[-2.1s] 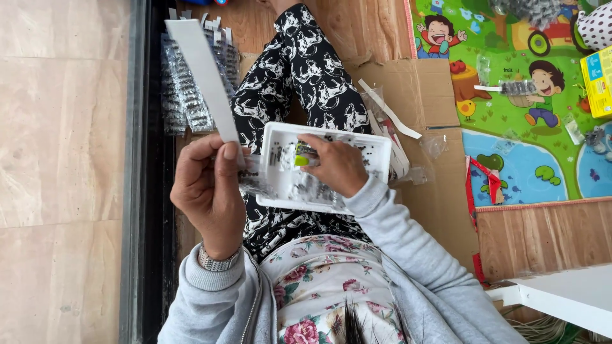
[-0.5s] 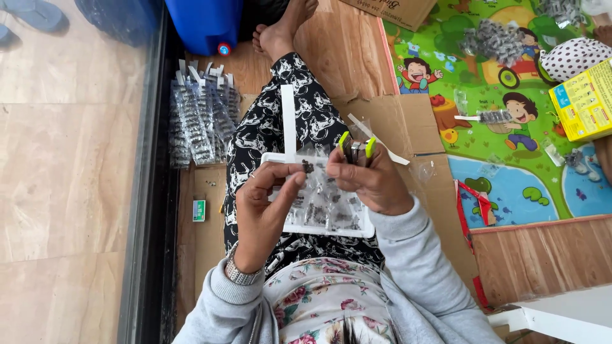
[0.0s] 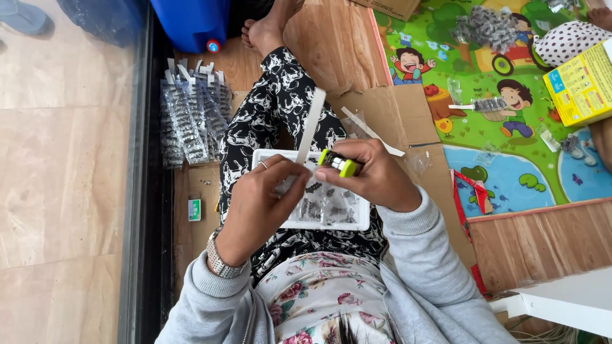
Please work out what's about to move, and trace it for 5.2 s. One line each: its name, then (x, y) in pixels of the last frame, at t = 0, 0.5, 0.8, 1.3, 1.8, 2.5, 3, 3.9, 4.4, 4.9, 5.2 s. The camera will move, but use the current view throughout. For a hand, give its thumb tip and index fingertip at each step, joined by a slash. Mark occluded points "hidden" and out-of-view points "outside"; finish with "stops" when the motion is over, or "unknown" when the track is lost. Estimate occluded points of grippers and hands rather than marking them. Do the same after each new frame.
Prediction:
lime green stapler: (338, 163) (351, 160) (341, 160) (359, 156) (353, 158) (345, 165) (330, 177) (318, 179) (269, 184) (269, 177) (287, 165)
white card strip with packets: (309, 134) (290, 118) (295, 118) (322, 112) (322, 116) (316, 119) (338, 134) (320, 132) (255, 145) (165, 127) (187, 120)
left hand: (304, 179)/(306, 179) (299, 172)/(314, 160) (297, 175)/(309, 147) (318, 184)/(314, 175) (304, 175)/(305, 172) (308, 176)/(303, 174) (313, 183)/(309, 180) (314, 189)/(304, 158) (255, 170)/(256, 166) (191, 172)/(143, 152) (209, 167)/(193, 150)
right hand: (322, 172)/(330, 176) (316, 167)/(323, 168) (305, 174)/(311, 173) (318, 157)/(326, 164) (313, 165)/(321, 164) (329, 185)/(326, 154) (311, 199)/(321, 185) (301, 197)/(315, 188) (252, 198)/(253, 180) (277, 180)/(275, 169) (279, 182)/(285, 178)

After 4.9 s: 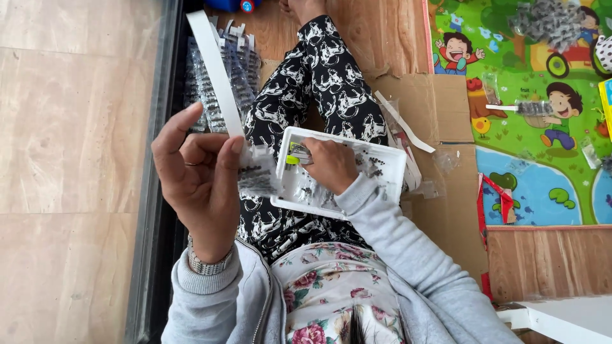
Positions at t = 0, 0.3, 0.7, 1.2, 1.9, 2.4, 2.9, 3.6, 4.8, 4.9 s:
lime green stapler: (299, 154) (322, 145) (382, 137) (394, 146) (394, 147) (399, 147) (399, 147) (400, 144) (374, 172) (374, 173)
white card strip with packets: (220, 86) (244, 82) (298, 97) (352, 120) (341, 103) (370, 114) (362, 117) (372, 118) (386, 142) (383, 148)
small clear packet of dark bits: hidden (316, 176) (345, 159) (354, 169) (347, 169) (341, 169) stops
left hand: (239, 142)/(194, 112) (259, 138)/(246, 117) (318, 152)/(325, 143) (347, 167)/(342, 172) (344, 163)/(354, 148) (356, 171)/(341, 132) (357, 171)/(348, 164) (355, 174)/(349, 165) (361, 177)/(355, 170) (359, 180)/(355, 169)
right hand: (307, 158)/(308, 146) (312, 162)/(319, 158) (353, 159)/(358, 156) (366, 167)/(366, 153) (350, 160)/(361, 153) (357, 153)/(361, 151) (354, 152)/(361, 150) (358, 155)/(365, 151) (367, 192)/(365, 164) (366, 191)/(365, 162)

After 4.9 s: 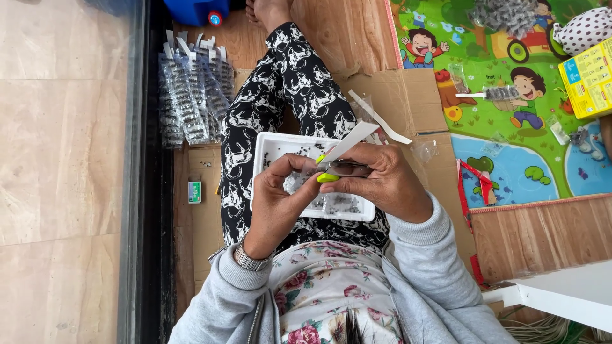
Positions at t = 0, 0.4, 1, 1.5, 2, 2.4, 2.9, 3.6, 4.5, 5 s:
lime green stapler: (339, 170) (330, 168) (310, 150) (300, 174) (272, 195) (273, 183) (301, 155) (347, 147) (339, 157) (338, 155)
white card strip with packets: (344, 145) (332, 149) (233, 133) (153, 113) (195, 112) (205, 112) (218, 112) (295, 121) (313, 128) (319, 137)
small clear packet of dark bits: hidden hidden hidden hidden hidden hidden (294, 185) (314, 170) (314, 180) (310, 181)
left hand: (325, 178)/(321, 168) (320, 189)/(311, 144) (241, 148)/(239, 148) (176, 159)/(167, 151) (208, 157)/(207, 149) (217, 157)/(214, 149) (230, 159)/(229, 147) (305, 160)/(308, 168) (307, 175)/(318, 158) (307, 176)/(270, 115)
right hand: (334, 188)/(329, 161) (322, 191)/(318, 166) (295, 179)/(298, 150) (310, 189)/(312, 178) (291, 196)/(280, 190) (291, 191)/(282, 179) (295, 180)/(295, 173) (333, 182)/(340, 173) (326, 175)/(339, 180) (324, 173)/(331, 172)

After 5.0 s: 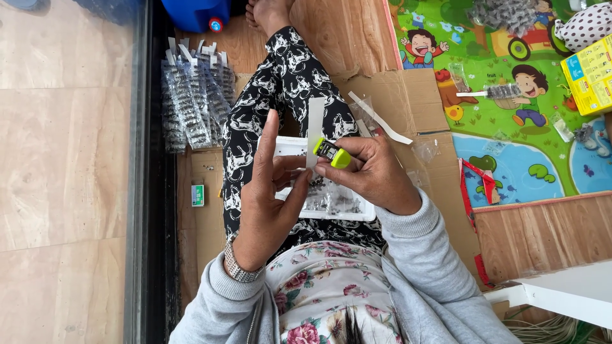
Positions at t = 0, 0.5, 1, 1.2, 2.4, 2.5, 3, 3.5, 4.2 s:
lime green stapler: (334, 154) (342, 148) (341, 148) (343, 145) (333, 178) (332, 177) (307, 179) (312, 171) (306, 185)
white card strip with packets: (315, 137) (325, 131) (323, 132) (324, 131) (326, 155) (324, 153) (285, 153) (197, 133) (190, 174)
left hand: (304, 175)/(265, 116) (326, 183)/(316, 176) (323, 181)/(315, 181) (322, 180)/(316, 181) (331, 198)/(316, 152) (327, 189)/(313, 145) (283, 163)/(288, 164) (222, 167)/(186, 145) (216, 205)/(194, 191)
right hand: (321, 171)/(328, 170) (331, 161)/(336, 166) (330, 162)/(338, 168) (329, 165)/(332, 157) (321, 195)/(328, 184) (319, 195)/(326, 186) (293, 196)/(298, 169) (307, 182)/(306, 167) (310, 198)/(300, 171)

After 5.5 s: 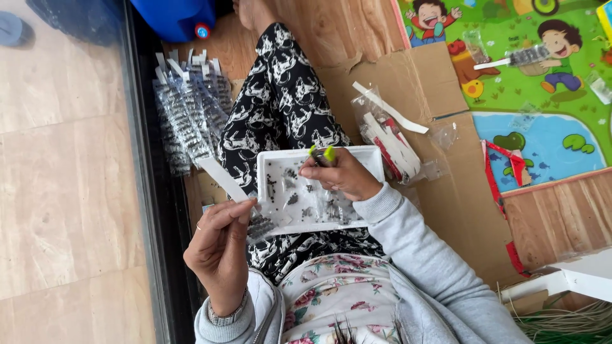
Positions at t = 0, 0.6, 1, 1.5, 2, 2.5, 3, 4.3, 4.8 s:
lime green stapler: (322, 157) (333, 172) (286, 181) (290, 191) (290, 183) (357, 156) (385, 180) (363, 167) (369, 164)
white card strip with packets: (229, 184) (193, 160) (219, 172) (218, 169) (223, 169) (309, 157) (320, 138) (339, 153) (344, 153)
small clear packet of dark bits: hidden hidden hidden hidden hidden (322, 190) (332, 189) (335, 193) (334, 187)
left hand: (245, 213)/(248, 205) (220, 200)/(216, 188) (237, 211)/(236, 199) (234, 206)/(234, 194) (239, 206)/(237, 195) (316, 213)/(308, 193) (319, 176)/(321, 186) (332, 188)/(308, 150) (344, 195)/(336, 186)
right hand: (306, 175)/(305, 173) (332, 187)/(340, 180) (300, 188)/(286, 176) (300, 198)/(295, 192) (284, 194)/(298, 194) (340, 186)/(339, 183) (350, 194)/(356, 176) (346, 181)/(353, 182) (350, 173)/(358, 182)

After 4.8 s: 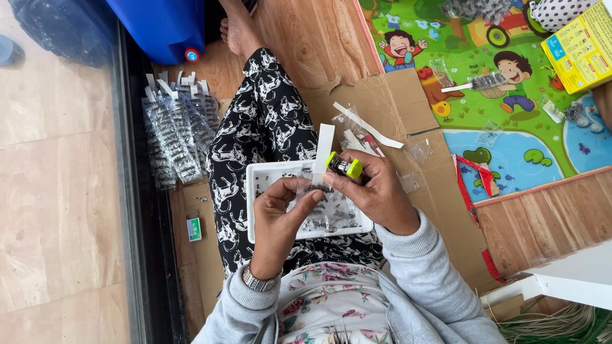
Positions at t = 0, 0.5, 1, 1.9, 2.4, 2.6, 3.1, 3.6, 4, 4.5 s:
lime green stapler: (344, 166) (344, 167) (354, 159) (367, 163) (359, 163) (364, 158) (369, 168) (374, 171) (380, 163) (364, 170)
white card strip with packets: (322, 158) (322, 156) (315, 156) (284, 134) (316, 142) (313, 143) (321, 147) (314, 147) (311, 144) (317, 149)
small clear packet of dark bits: (314, 188) (312, 187) (313, 187) (328, 181) (328, 183) (328, 184) (332, 188) stops
left hand: (323, 197)/(315, 189) (314, 189)/(313, 189) (309, 189)/(308, 191) (286, 174)/(298, 168) (317, 178)/(314, 186) (314, 177)/(311, 188) (318, 181)/(318, 192) (318, 184)/(312, 189) (312, 181)/(309, 190) (317, 187)/(314, 195)
right hand: (327, 174)/(335, 182) (325, 174)/(335, 184) (346, 174)/(347, 173) (338, 177)/(344, 177) (335, 178)/(336, 177) (342, 170)/(341, 167) (342, 184)/(343, 171) (341, 190)/(346, 181) (357, 175)/(348, 168) (337, 181)/(338, 175)

